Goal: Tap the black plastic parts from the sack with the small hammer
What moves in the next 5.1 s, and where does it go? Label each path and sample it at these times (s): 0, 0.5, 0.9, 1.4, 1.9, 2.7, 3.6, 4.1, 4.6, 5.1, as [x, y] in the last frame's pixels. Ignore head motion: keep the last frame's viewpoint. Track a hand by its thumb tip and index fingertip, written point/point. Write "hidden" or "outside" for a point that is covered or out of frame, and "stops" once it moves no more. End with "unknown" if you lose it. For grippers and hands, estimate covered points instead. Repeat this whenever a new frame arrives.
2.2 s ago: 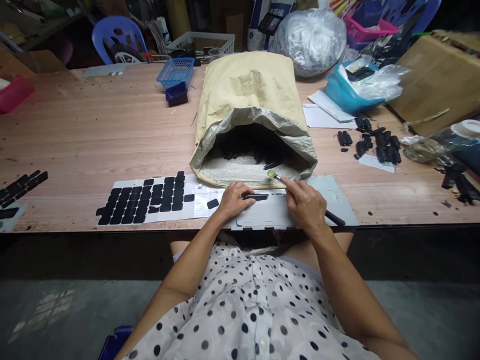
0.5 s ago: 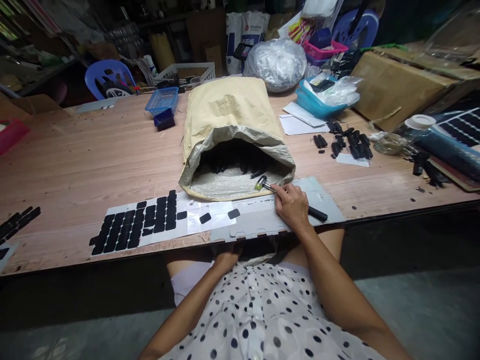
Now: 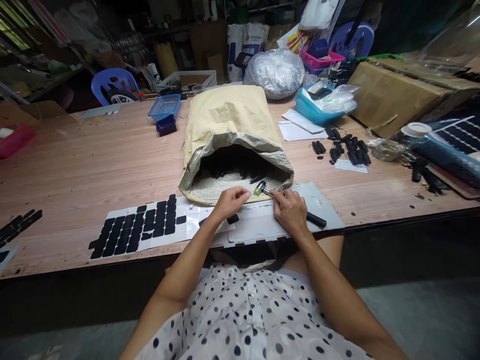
small hammer with yellow tip: [291, 206] [290, 205] [292, 204] [288, 220] [286, 221] [291, 199] stops
black plastic part: [257, 179] [252, 177] [242, 209] [244, 210] [245, 209] [244, 209] hidden hidden hidden hidden
left hand: [249, 194]/[251, 199] [250, 182]/[251, 180] [243, 213]/[244, 207] [245, 212]/[246, 208] [248, 212]/[247, 209] [246, 210]/[246, 210] [244, 257]/[245, 249] [239, 197]/[240, 195] unknown
right hand: [275, 199]/[269, 191] [275, 199]/[268, 192] [275, 197]/[271, 192] [271, 210]/[262, 202] [268, 214]/[258, 205] [275, 193]/[270, 189] stops

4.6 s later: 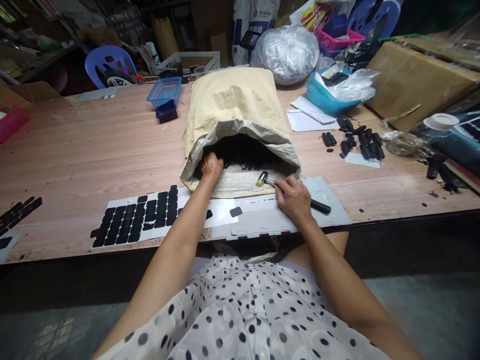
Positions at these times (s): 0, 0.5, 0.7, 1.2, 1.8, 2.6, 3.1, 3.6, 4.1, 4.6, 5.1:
small hammer with yellow tip: [294, 194] [294, 194] [294, 193] [294, 193] [292, 214] [292, 202] [292, 193] stops
black plastic part: hidden hidden [229, 181] [244, 199] [247, 200] [247, 200] [245, 203] [267, 255] hidden hidden hidden
black plastic part: hidden [218, 175] [218, 175] [218, 175] [218, 175] [218, 175] [218, 175] [218, 175] [218, 175] [212, 172] [252, 201]
right hand: [277, 187]/[272, 183] [276, 186]/[271, 182] [276, 187]/[271, 183] [277, 186]/[272, 182] [274, 203]/[264, 194] [274, 193]/[265, 187] [275, 185]/[270, 183] stops

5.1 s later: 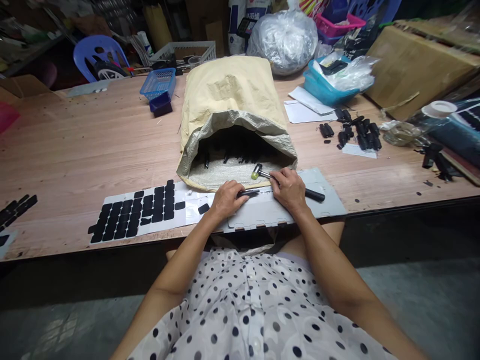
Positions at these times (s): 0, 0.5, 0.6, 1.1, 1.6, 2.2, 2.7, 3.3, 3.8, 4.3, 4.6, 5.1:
small hammer with yellow tip: [289, 185] [293, 189] [291, 195] [289, 203] [282, 204] [289, 184] stops
black plastic part: [247, 193] [248, 192] [247, 193] [248, 192] [244, 192] [248, 194] [248, 194] [258, 221] hidden hidden hidden hidden
black plastic part: [206, 161] [206, 161] [206, 161] [206, 161] [206, 161] [206, 161] [206, 161] [206, 161] [206, 161] [207, 161] [207, 160] [244, 195]
left hand: [244, 195]/[243, 194] [246, 195]/[247, 192] [246, 195]/[247, 191] [247, 194]/[248, 191] [247, 195]/[246, 195] [244, 198]/[245, 194] [244, 198]/[244, 194] [255, 227]/[253, 223] [241, 242]/[241, 236] [220, 167]/[222, 170] [209, 162]/[207, 163] [245, 198]/[246, 194]
right hand: [271, 178]/[267, 175] [277, 180]/[269, 174] [275, 185]/[267, 178] [273, 195]/[263, 189] [264, 196]/[254, 192] [270, 177]/[265, 176] stops

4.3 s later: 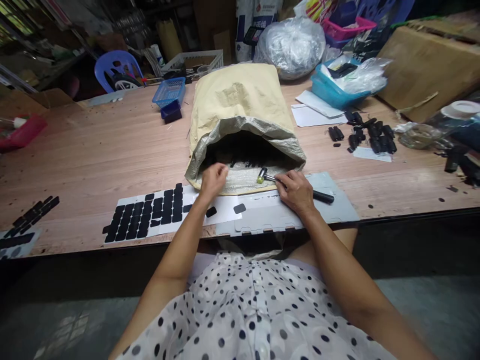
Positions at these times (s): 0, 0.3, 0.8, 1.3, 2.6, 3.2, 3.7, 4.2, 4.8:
small hammer with yellow tip: [296, 188] [295, 188] [295, 186] [295, 207] [295, 186] stops
black plastic part: [214, 164] [214, 164] [251, 199] [251, 199] [252, 203] hidden hidden hidden hidden
black plastic part: hidden hidden hidden hidden hidden hidden hidden [232, 163] [250, 197]
left hand: [227, 171]/[230, 173] [217, 165]/[215, 167] [251, 202]/[253, 198] [252, 201]/[254, 197] [254, 205]/[254, 202] [258, 246]/[260, 248] [242, 184]/[243, 179] [233, 168]/[232, 169] [252, 200]/[253, 196]
right hand: [277, 180]/[272, 179] [276, 180]/[271, 179] [277, 180]/[273, 178] [279, 197]/[267, 189] [275, 179]/[270, 176] stops

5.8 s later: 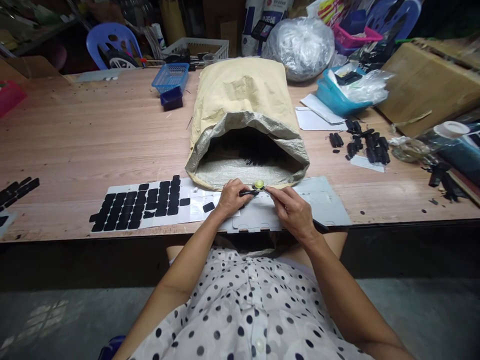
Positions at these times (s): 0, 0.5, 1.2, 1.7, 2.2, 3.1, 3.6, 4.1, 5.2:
small hammer with yellow tip: [291, 208] [291, 194] [291, 191] [288, 189] [288, 190] [287, 190] [287, 190] [290, 189] [284, 212]
black plastic part: [249, 193] [247, 188] [239, 187] [242, 192] [262, 254] hidden hidden hidden hidden
black plastic part: hidden hidden hidden hidden hidden hidden [240, 168] [246, 197] [247, 196]
left hand: [250, 196]/[250, 194] [248, 189]/[246, 194] [236, 180]/[239, 194] [240, 184]/[238, 197] [259, 251]/[253, 254] [234, 152]/[237, 153] [238, 174]/[238, 171] [243, 200]/[245, 195] [246, 199]/[247, 197]
right hand: [272, 197]/[262, 188] [273, 184]/[266, 178] [272, 182]/[269, 180] [270, 181]/[266, 179] [269, 180]/[266, 179] [269, 181]/[265, 180] [269, 181]/[266, 179] [272, 180]/[269, 179] [265, 202]/[255, 193]

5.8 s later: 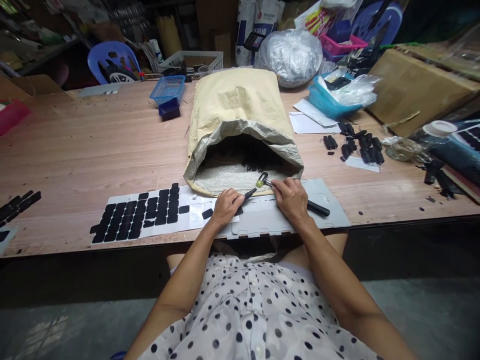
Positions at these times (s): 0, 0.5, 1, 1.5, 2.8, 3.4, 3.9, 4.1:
small hammer with yellow tip: [294, 196] [292, 197] [291, 196] [290, 195] [294, 199] [292, 198] [292, 209] [287, 217]
black plastic part: [247, 195] [243, 198] [251, 210] hidden hidden hidden hidden hidden
left hand: [242, 196]/[243, 202] [236, 194]/[237, 208] [245, 213]/[242, 221] [244, 250]/[246, 246] [250, 210]/[250, 207] [247, 207]/[248, 203] stops
right hand: [274, 185]/[270, 183] [273, 186]/[268, 184] [272, 185]/[268, 183] [271, 185]/[268, 182] [276, 189]/[273, 188] [273, 187]/[270, 188] [276, 196]/[270, 194] [273, 205]/[264, 196]

